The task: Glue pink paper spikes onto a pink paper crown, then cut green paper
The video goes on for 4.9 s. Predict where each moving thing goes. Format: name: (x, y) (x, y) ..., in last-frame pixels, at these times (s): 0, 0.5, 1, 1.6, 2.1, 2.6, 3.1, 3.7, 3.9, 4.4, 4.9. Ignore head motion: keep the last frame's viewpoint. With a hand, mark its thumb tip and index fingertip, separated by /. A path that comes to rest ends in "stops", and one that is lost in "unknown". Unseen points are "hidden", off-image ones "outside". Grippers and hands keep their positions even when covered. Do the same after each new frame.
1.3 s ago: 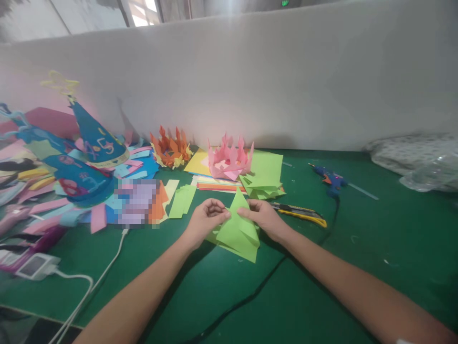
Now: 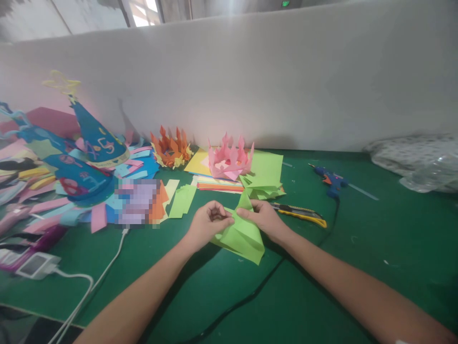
folded light green paper sheet: (242, 232) (242, 232) (243, 236) (242, 239) (242, 243) (242, 243) (238, 234) (234, 232) stops
left hand: (235, 220)/(223, 216) (234, 221)/(238, 217) (234, 226)/(242, 214) (230, 229)/(236, 222) (230, 232)/(241, 224) (230, 233)/(242, 225) (224, 228)/(233, 219) (221, 223)/(226, 221) (222, 224)/(226, 222) (224, 237)/(227, 215) (225, 240)/(227, 214)
right hand: (236, 211)/(236, 211) (238, 209)/(237, 211) (241, 202)/(242, 207) (237, 207)/(240, 211) (241, 201)/(240, 205) (243, 200)/(243, 204) (246, 198)/(246, 199) (233, 228)/(225, 222) (232, 228)/(224, 221) (232, 233)/(223, 226) (232, 234)/(222, 227)

